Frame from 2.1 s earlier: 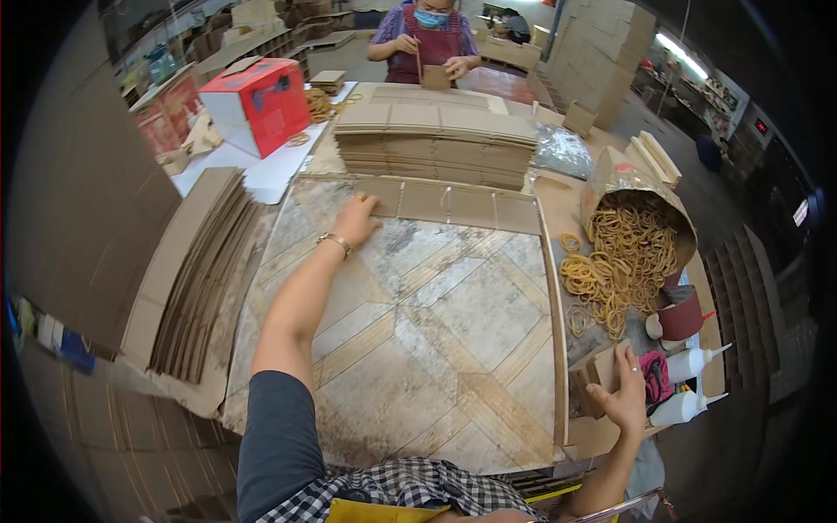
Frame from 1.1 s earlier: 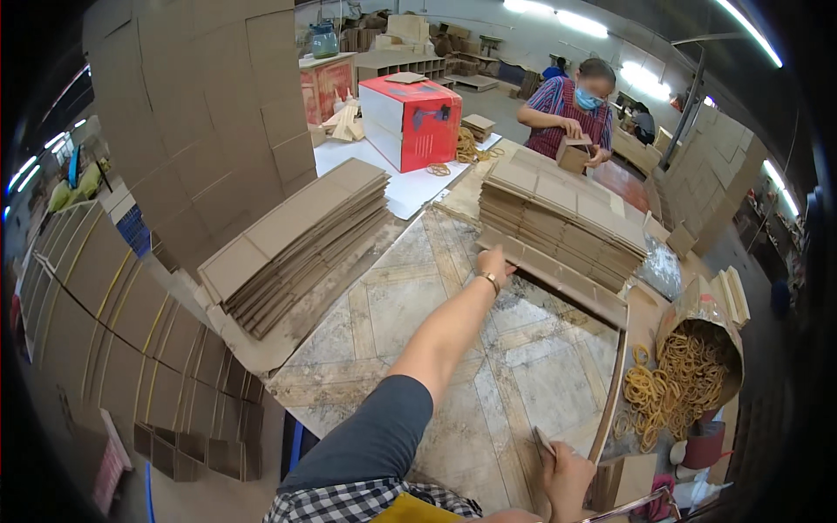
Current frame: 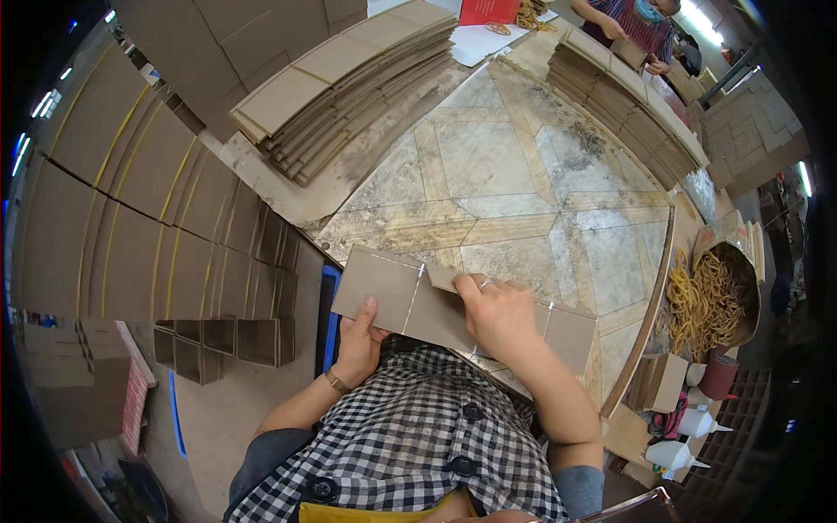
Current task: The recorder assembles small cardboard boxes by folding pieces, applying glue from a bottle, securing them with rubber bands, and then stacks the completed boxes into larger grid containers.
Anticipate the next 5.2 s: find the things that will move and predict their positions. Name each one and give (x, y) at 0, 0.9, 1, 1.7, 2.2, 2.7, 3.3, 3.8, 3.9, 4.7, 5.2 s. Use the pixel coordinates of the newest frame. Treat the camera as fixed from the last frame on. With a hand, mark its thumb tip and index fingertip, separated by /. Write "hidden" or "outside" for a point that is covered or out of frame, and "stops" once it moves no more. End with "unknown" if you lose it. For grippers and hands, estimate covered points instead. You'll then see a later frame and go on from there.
creased cardboard strip with glue (box walls): (451, 311) (453, 314) (448, 313) (453, 316) (444, 320) (442, 318) (465, 324) (473, 326) (472, 326) (529, 375) (592, 358)
small square cardboard piece: (447, 280) (486, 313) (466, 334) (505, 307) (450, 299) (448, 291) (457, 273) (448, 282) (447, 282) (526, 318) (590, 322)
left hand: (370, 298)/(379, 289) (368, 300)/(372, 286) (369, 301)/(373, 286) (372, 303)/(377, 290) (375, 302)/(384, 291) (375, 303)/(384, 294) (410, 316)/(402, 277) (425, 331)/(414, 283) (433, 341)/(419, 279) (475, 349)/(523, 296) (547, 354)/(577, 300)
right hand: (468, 298)/(466, 286) (485, 347)/(484, 326) (479, 357)/(477, 339) (506, 323)/(499, 301) (467, 328)/(462, 306) (472, 312)/(465, 302) (473, 283)/(479, 274) (473, 302)/(471, 286) (472, 303)/(471, 286) (544, 435)/(531, 431) (594, 391)/(604, 380)

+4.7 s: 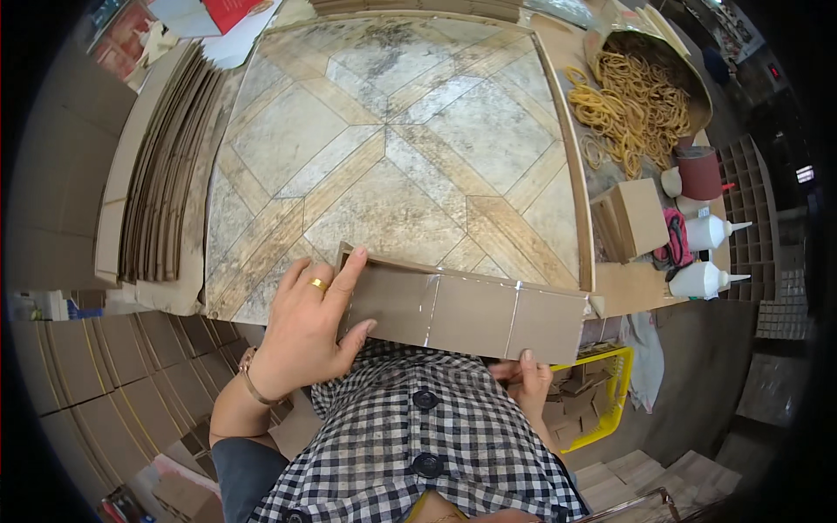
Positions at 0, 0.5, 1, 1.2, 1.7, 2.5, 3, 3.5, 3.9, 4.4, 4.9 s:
creased cardboard strip with glue (box walls): (458, 310) (508, 257) (470, 256) (466, 255) (471, 260) (474, 263) (474, 263) (474, 263) (473, 262) (464, 251) (465, 257)
small square cardboard piece: (392, 265) (476, 222) hidden hidden hidden hidden hidden hidden hidden (464, 251) (465, 257)
yellow rubber band: hidden hidden hidden hidden hidden (593, 120) (430, 208) (490, 208) (472, 224) (464, 259) hidden
left hand: (365, 327)/(364, 250) (452, 283)/(438, 208) (412, 292)/(422, 211) (439, 304)/(440, 236) (447, 307)/(441, 240) (425, 255)/(421, 190) (427, 211)/(424, 203) (390, 195)/(381, 202) (412, 218)/(424, 212) (407, 244)/(409, 189) (409, 240)/(417, 193)
right hand: (534, 349)/(520, 351) (537, 294)/(538, 276) (493, 300)/(473, 255) (480, 304)/(474, 259) (605, 158)/(605, 155) (593, 130)/(595, 126) (444, 211)/(442, 183) (584, 207)/(585, 182) (509, 225)/(500, 213) (531, 241)/(519, 200) (531, 221)/(530, 192)

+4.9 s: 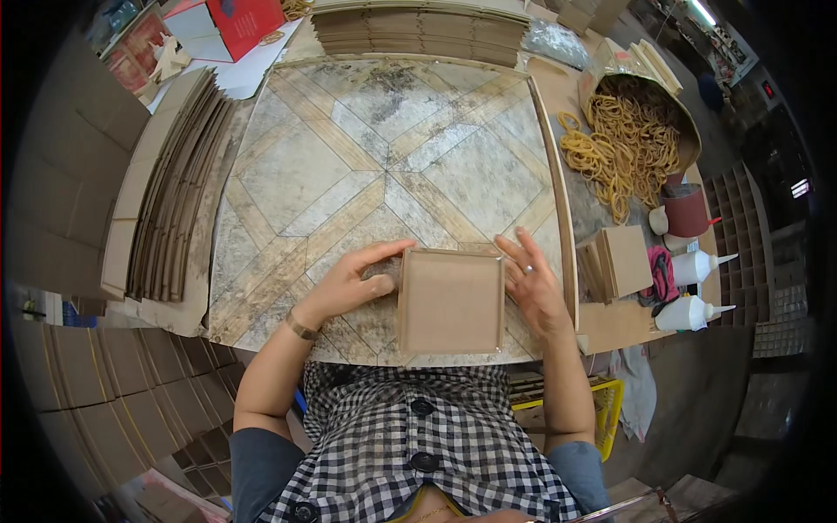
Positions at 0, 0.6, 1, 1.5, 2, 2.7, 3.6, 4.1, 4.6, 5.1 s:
creased cardboard strip with glue (box walls): (451, 302) (431, 261) (432, 279) (432, 279) (432, 279) (435, 288) (417, 306) (227, 489) (242, 462) hidden
small square cardboard piece: (451, 302) (432, 271) (429, 285) (429, 285) (429, 285) (428, 293) hidden hidden hidden hidden
yellow rubber band: hidden hidden (625, 173) (630, 169) (421, 341) (436, 246) hidden hidden hidden hidden
left hand: (400, 285)/(409, 241) (379, 291)/(389, 282) (382, 326)/(389, 303) (378, 339)/(383, 304) (363, 331)/(368, 317) (374, 255)/(394, 228) (395, 310)/(385, 281) (253, 493)/(255, 496) (261, 470)/(258, 463) (228, 264)/(216, 234)
right hand: (514, 267)/(515, 240) (493, 254)/(478, 275) (616, 179)/(621, 184) (624, 160)/(629, 167) (480, 328)/(490, 316) (504, 250)/(486, 235) (458, 282)/(456, 239) (314, 383)/(306, 363) (417, 343)/(410, 332) (624, 266)/(645, 239)

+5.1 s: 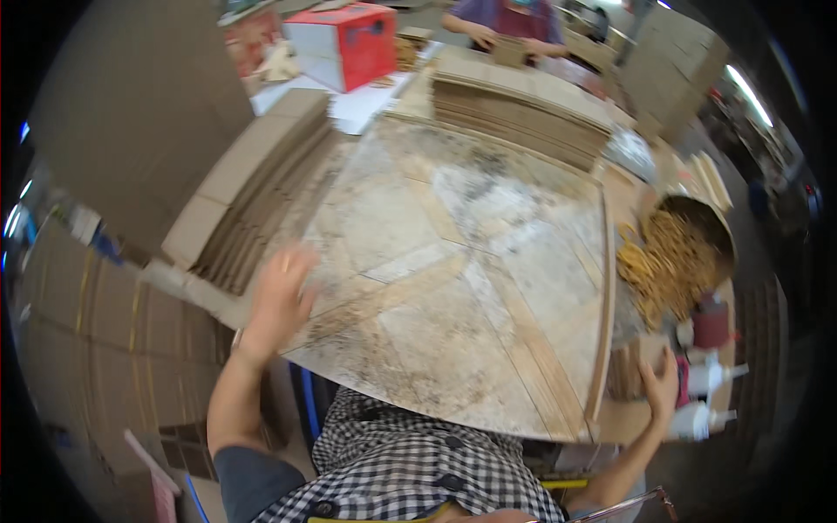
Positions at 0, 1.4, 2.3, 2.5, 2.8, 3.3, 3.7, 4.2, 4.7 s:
bunch of flat creased cardboard strips: (235, 167) (255, 160) (480, 264) (499, 273) (492, 273) (511, 206) (508, 215) (519, 199) (510, 247)
left hand: (312, 281)/(313, 252) (257, 197)/(236, 149) (442, 292)/(480, 235) (470, 305)/(515, 254) (435, 293)/(484, 245) (457, 218)/(497, 183) (450, 229)/(492, 196) (461, 208)/(498, 176) (450, 262)/(489, 224)
right hand: (645, 370)/(669, 348) (614, 344)/(649, 311) (547, 332)/(555, 263) (563, 338)/(566, 265) (565, 336)/(557, 268) (576, 258)/(563, 202) (573, 272)/(561, 216) (577, 249)/(564, 198) (576, 295)/(562, 238)

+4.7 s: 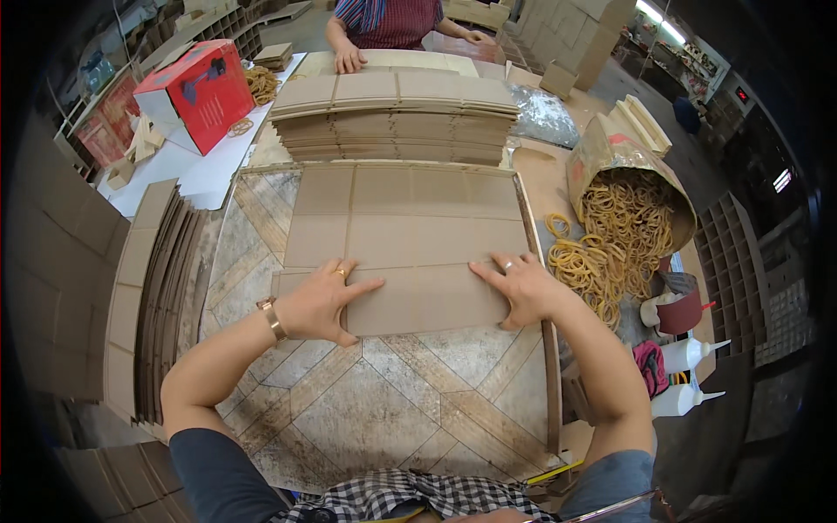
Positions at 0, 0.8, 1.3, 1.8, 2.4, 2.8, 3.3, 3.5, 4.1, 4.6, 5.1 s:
bunch of flat creased cardboard strips: (412, 299) (410, 291) (415, 362) (410, 437) (410, 495) (406, 494) (99, 337) (123, 306) stops
left hand: (349, 338)/(380, 281) (346, 335)/(377, 278) (351, 400)/(380, 347) (344, 462)/(376, 420) (348, 520)/(373, 482) (340, 514)/(355, 496) (102, 380)/(97, 361) (126, 375)/(121, 363) (259, 349)/(261, 327) (245, 302)/(255, 289) (259, 268)/(275, 264)
right hand: (508, 324)/(475, 264) (507, 330)/(481, 267) (509, 388)/(483, 329) (508, 450)/(484, 401) (501, 504)/(483, 465) (501, 496)/(484, 472) (398, 449)/(376, 425) (400, 469)/(382, 445) (456, 473)/(455, 452) (531, 461)/(539, 452) (478, 459)/(485, 441)

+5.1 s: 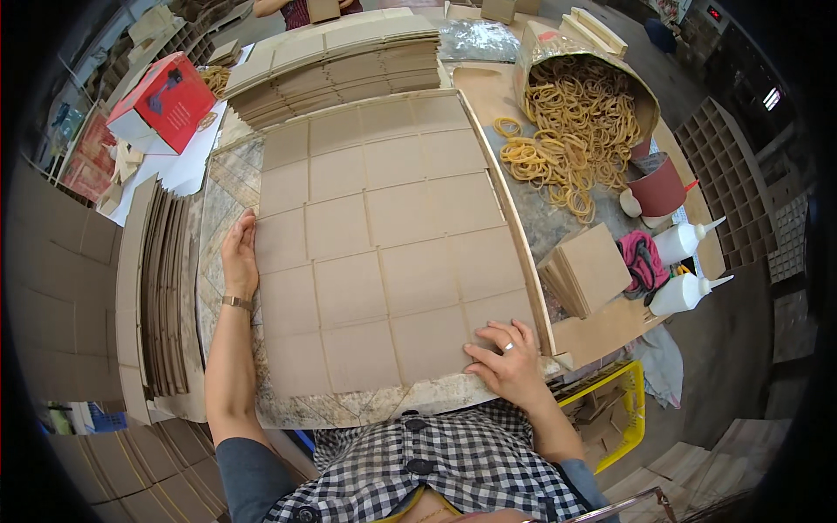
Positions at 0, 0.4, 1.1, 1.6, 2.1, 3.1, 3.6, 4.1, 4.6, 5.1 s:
white glue bottle: (680, 294) (680, 294) (680, 294) (680, 294) (669, 289) (488, 106) (297, 84) (289, 87) (299, 83) (342, 71)
left hand: (238, 223)/(252, 218) (247, 205)/(261, 202) (250, 161)/(260, 158) (263, 160)/(266, 153) (344, 385)/(344, 363) (342, 391)/(329, 373) (355, 398)/(340, 379) stops
right hand: (469, 371)/(471, 349) (473, 380)/(476, 357) (574, 343)/(563, 342) (664, 323)/(655, 301) (666, 317)/(672, 278) (487, 108)/(504, 86) (286, 97)/(304, 72) (278, 103)/(297, 73) (289, 97)/(304, 71) (332, 81)/(345, 61)

